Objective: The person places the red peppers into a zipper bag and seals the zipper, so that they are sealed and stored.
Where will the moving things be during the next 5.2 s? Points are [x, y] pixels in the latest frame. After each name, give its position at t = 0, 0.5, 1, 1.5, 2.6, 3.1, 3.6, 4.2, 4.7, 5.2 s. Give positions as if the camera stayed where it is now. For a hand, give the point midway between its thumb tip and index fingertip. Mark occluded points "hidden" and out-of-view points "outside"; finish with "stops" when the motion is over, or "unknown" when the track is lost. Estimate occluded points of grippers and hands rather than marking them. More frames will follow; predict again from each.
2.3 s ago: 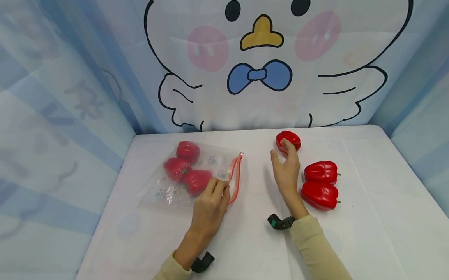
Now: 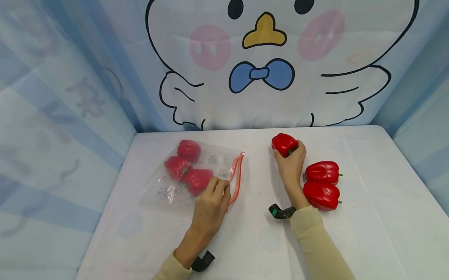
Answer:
red bell pepper: [285, 145] [277, 153] [266, 160] [253, 169] [228, 167] [223, 164] [216, 161] [210, 160] stops
right hand: [287, 146] [280, 154] [271, 162] [258, 170] [233, 167] [227, 167] [218, 164] [216, 162] [232, 172] [237, 176]

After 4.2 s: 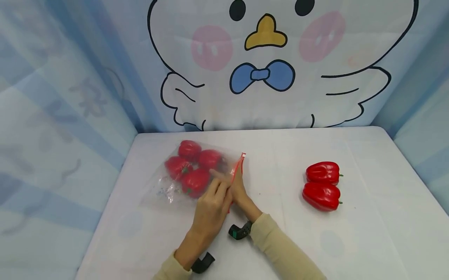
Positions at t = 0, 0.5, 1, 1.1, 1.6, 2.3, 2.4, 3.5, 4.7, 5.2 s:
right hand: [217, 162] [232, 173] [238, 177] [239, 178] [254, 183] [304, 164] [313, 161] [335, 162] [331, 167] [334, 161]

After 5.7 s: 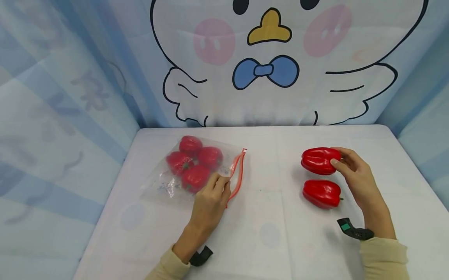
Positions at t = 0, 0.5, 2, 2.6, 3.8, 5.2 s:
red bell pepper: [321, 160] [301, 163] [241, 171] [229, 166] [228, 163] [226, 160]
right hand: [331, 155] [312, 156] [249, 167] [238, 164] stops

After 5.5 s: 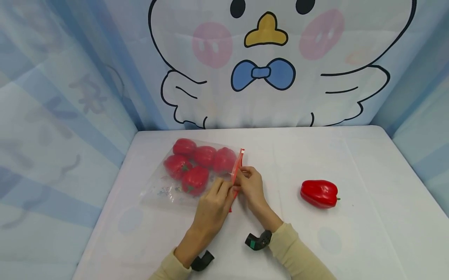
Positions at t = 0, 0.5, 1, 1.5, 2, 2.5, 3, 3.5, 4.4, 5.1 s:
red bell pepper: [319, 194] [319, 194] [319, 194] [319, 194] [319, 194] [319, 194] [319, 193] [316, 193] [261, 186] [237, 182]
right hand: [237, 169] [245, 169] [259, 172] [277, 178] [305, 179] [319, 182] [319, 184] [321, 183] [270, 179] [246, 176]

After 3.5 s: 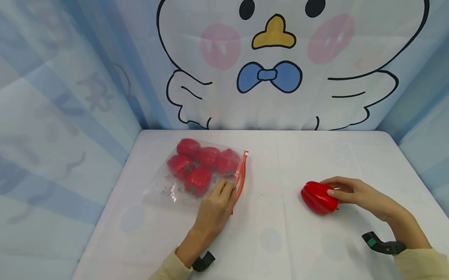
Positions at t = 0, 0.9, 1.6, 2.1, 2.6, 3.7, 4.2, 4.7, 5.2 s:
red bell pepper: [320, 198] [264, 188] [241, 184] [229, 182] [221, 183] [220, 183] [220, 183] [221, 186] [221, 187]
left hand: [237, 190] [236, 189] [238, 189] [240, 192] [242, 195] [242, 195] [237, 189] [235, 143] [236, 148]
right hand: [325, 188] [274, 182] [249, 179] [240, 182] [236, 189] [239, 174] [248, 168] [244, 153] [238, 155]

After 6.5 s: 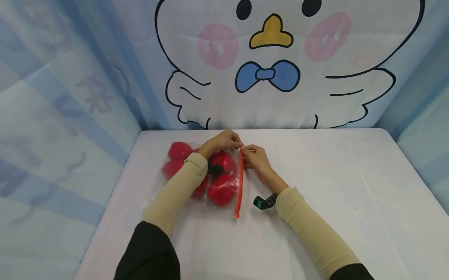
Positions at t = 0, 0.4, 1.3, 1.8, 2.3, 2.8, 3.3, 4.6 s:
left hand: [243, 146] [242, 147] [242, 146] [241, 148] [241, 146] [237, 161] [239, 172] [240, 175]
right hand: [242, 149] [242, 151] [241, 150] [240, 159] stops

